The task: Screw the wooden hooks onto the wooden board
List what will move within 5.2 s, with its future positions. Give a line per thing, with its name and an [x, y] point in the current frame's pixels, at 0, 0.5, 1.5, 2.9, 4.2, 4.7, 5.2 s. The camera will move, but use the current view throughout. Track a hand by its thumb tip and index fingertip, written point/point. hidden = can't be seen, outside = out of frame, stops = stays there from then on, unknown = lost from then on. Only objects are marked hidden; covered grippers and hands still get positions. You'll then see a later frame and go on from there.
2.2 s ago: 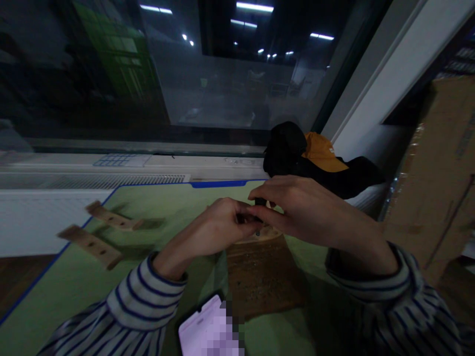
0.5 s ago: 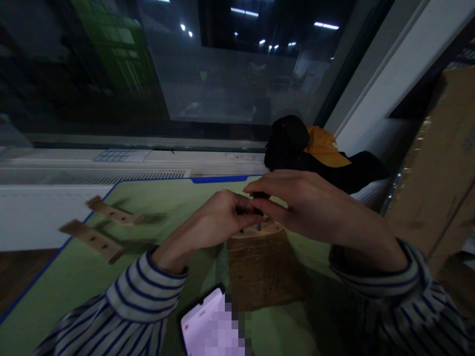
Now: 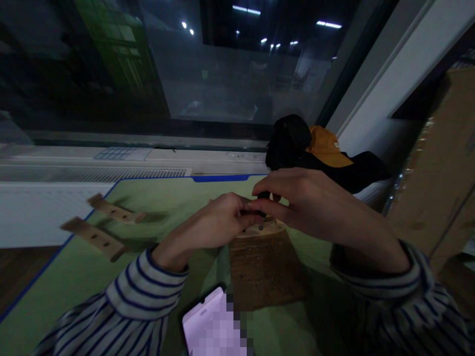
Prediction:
stubby black screwdriver: [263, 199] [261, 198] [261, 199] [260, 200] [261, 205] [261, 204] [252, 205]
left hand: [263, 219]/[266, 224] [263, 219]/[263, 222] [263, 220]/[263, 226] [261, 220]/[261, 229] [255, 231]/[253, 227] [257, 228]/[253, 229] [257, 227]/[256, 224]
right hand: [255, 205]/[254, 199] [256, 203]/[248, 191] [256, 204]/[256, 200] [254, 206]/[251, 200] [258, 203]/[249, 200] [257, 204]/[250, 199] [251, 204]/[236, 199]

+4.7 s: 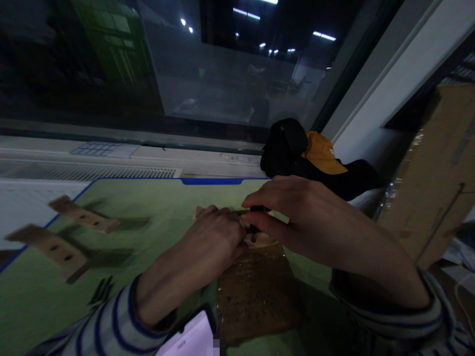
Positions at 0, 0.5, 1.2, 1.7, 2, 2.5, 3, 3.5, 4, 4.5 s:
stubby black screwdriver: [255, 217] [245, 218] [246, 217] [243, 212] [244, 214] [254, 216] stops
left hand: [250, 241]/[245, 240] [250, 240]/[249, 235] [248, 237]/[248, 240] [253, 227]/[245, 237] [252, 231]/[247, 242] [243, 239]/[244, 240] [227, 220]/[224, 223] [225, 223]/[223, 229] [224, 222]/[222, 229] [257, 232]/[252, 235]
right hand: [251, 217]/[243, 210] [244, 217]/[226, 210] [245, 217]/[232, 215] [246, 214]/[239, 219] [244, 219]/[239, 219] [251, 216]/[237, 208] [258, 215]/[243, 206] [257, 216]/[242, 207] unknown

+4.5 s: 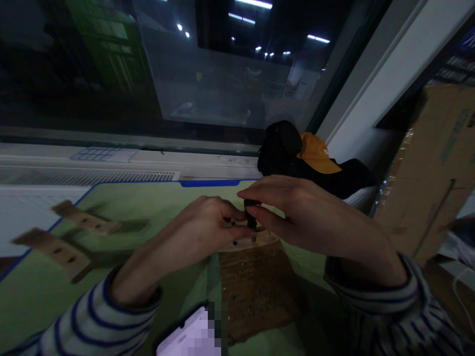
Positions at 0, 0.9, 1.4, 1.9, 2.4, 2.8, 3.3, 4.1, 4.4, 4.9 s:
stubby black screwdriver: [251, 212] [253, 213] [252, 216] [253, 216] [254, 218] [255, 217] [255, 217] [259, 214] [259, 217] [261, 219]
right hand: [254, 210]/[238, 205] [254, 217]/[236, 211] [257, 214]/[245, 222] [252, 212]/[242, 213] [257, 214]/[242, 214] [257, 212]/[249, 212] [261, 214]/[245, 213] [263, 214]/[248, 206] [266, 214]/[250, 213] [270, 214]/[257, 213]

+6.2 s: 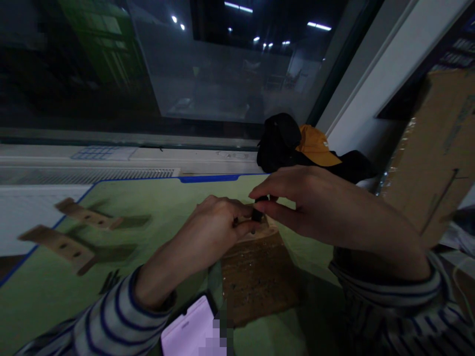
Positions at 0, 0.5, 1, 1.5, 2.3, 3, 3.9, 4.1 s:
right hand: [266, 206]/[253, 203] [262, 208]/[249, 205] [263, 206]/[252, 201] [264, 209]/[246, 203] [257, 213]/[256, 212] [265, 210]/[247, 209] [263, 209]/[251, 213] [261, 208]/[250, 210]

